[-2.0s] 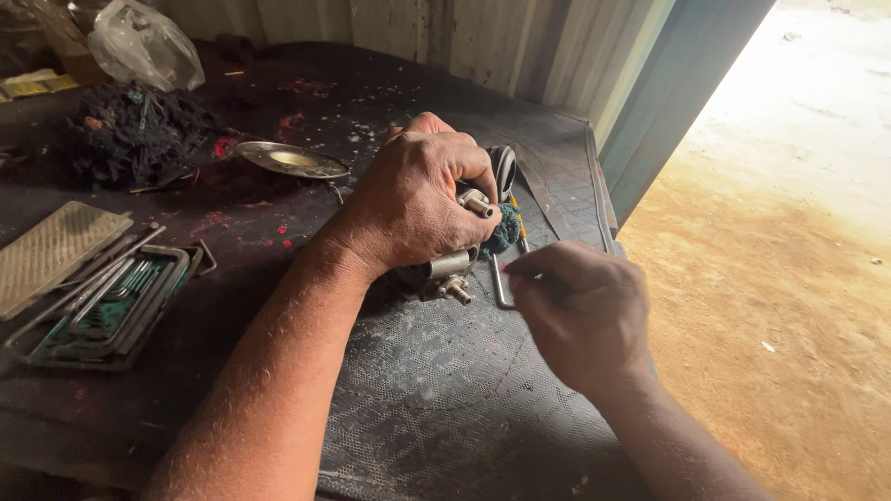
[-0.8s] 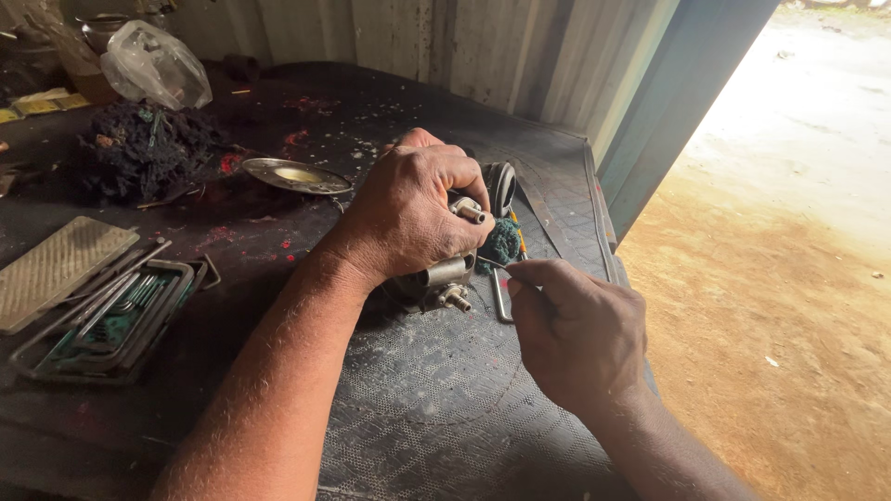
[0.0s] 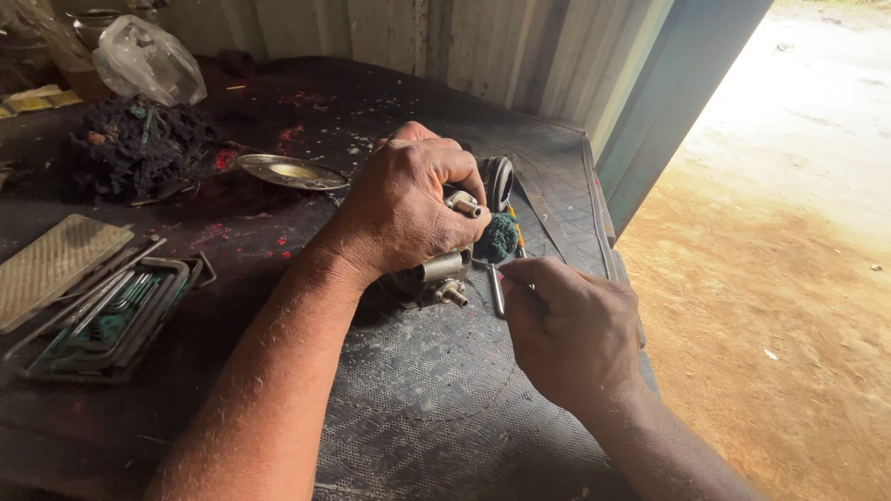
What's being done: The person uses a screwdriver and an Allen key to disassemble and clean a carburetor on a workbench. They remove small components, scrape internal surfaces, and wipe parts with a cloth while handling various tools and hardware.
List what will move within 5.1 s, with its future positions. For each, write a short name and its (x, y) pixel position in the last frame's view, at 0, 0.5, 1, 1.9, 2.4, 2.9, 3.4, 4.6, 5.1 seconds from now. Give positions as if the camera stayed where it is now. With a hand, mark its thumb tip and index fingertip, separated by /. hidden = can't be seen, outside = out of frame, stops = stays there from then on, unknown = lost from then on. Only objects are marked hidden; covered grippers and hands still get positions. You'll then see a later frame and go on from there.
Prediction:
metal carburetor body: (441, 256) (441, 256) (445, 263) (426, 263) (430, 265) (428, 263) (429, 265) (443, 274) (464, 285)
thin small Allen key: (493, 267) (490, 268) (488, 274) (473, 284) (478, 272) (475, 268) (477, 268) (481, 283) (500, 289)
left hand: (477, 214)/(469, 206) (476, 215)/(468, 206) (486, 225)/(474, 213) (475, 227)/(467, 215) (479, 230)/(469, 218) (473, 226)/(468, 216) (478, 230)/(470, 218) (492, 237)/(484, 222) (505, 248)/(501, 234)
right hand: (507, 281)/(506, 272) (508, 285)/(504, 275) (505, 283)/(502, 277) (493, 297)/(489, 284) (493, 290)/(482, 277) (504, 282)/(490, 274) (507, 279)/(492, 273) (508, 299)/(492, 286) (518, 309)/(509, 301)

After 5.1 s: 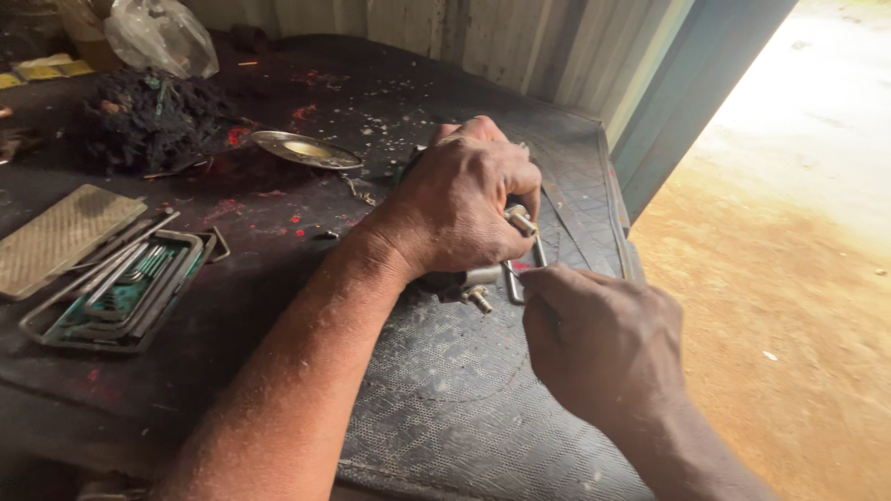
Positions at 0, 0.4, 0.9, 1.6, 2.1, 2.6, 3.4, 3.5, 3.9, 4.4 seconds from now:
right hand: (533, 295)/(524, 287) (528, 294)/(519, 282) (520, 294)/(512, 283) (521, 293)/(512, 278) (524, 289)/(513, 275) (526, 284)/(516, 271) (518, 280)/(502, 268) (525, 283)/(514, 271) (524, 284)/(515, 273) (526, 297)/(519, 286)

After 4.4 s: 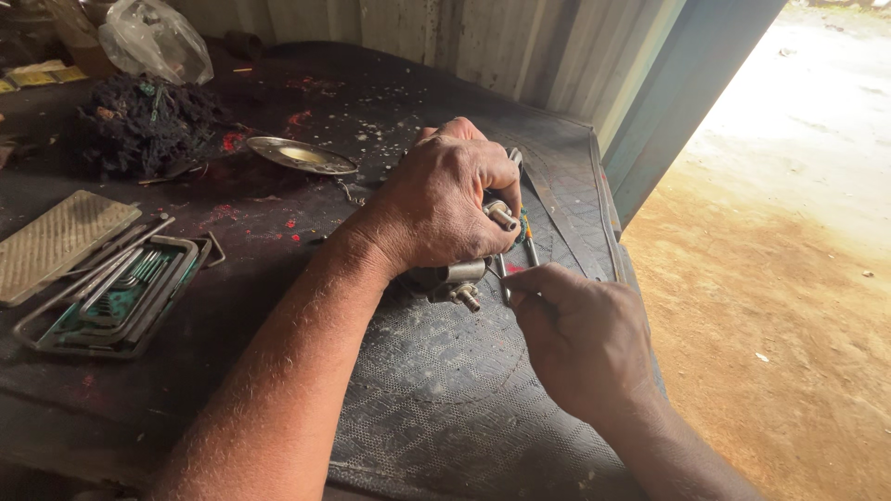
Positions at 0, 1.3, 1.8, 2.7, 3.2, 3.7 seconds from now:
metal carburetor body: (464, 263) (458, 261) (400, 259) (393, 240) (403, 248) (410, 253)
thin small Allen key: (498, 277) (504, 268) (487, 264) (482, 292) (466, 291) (452, 286)
left hand: (503, 232)/(506, 214) (504, 228)/(498, 214) (433, 233)/(410, 195) (414, 213)/(382, 200) (408, 220)/(396, 221) (402, 229)/(406, 229)
right hand: (520, 299)/(513, 289) (518, 281)/(513, 280) (507, 274)/(508, 270) (501, 295)/(498, 287) (489, 307)/(479, 291) (470, 305)/(462, 293)

